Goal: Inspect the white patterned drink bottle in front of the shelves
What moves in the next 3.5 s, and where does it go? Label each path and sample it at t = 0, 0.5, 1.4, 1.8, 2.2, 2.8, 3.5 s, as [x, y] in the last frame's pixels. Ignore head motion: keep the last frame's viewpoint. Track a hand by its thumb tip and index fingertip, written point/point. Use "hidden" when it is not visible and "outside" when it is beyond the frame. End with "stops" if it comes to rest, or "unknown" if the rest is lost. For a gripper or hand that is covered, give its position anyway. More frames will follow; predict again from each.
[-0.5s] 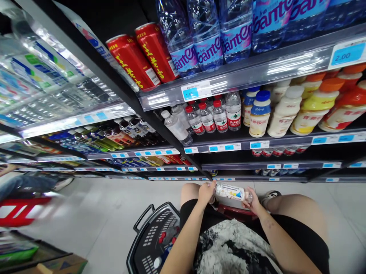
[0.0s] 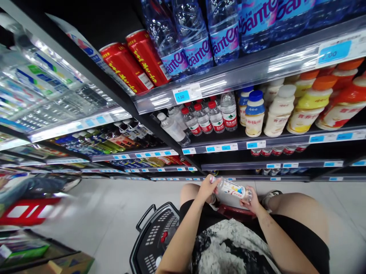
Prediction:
white patterned drink bottle: [232, 190] [233, 188] [247, 193] [248, 190] [244, 189] [246, 190] [251, 193]
left hand: [221, 179]/[215, 182] [227, 183]/[221, 178] [246, 177]/[240, 171] [251, 177]/[243, 170] [244, 172]/[241, 171] [248, 174]/[243, 172] [263, 200]/[252, 179]

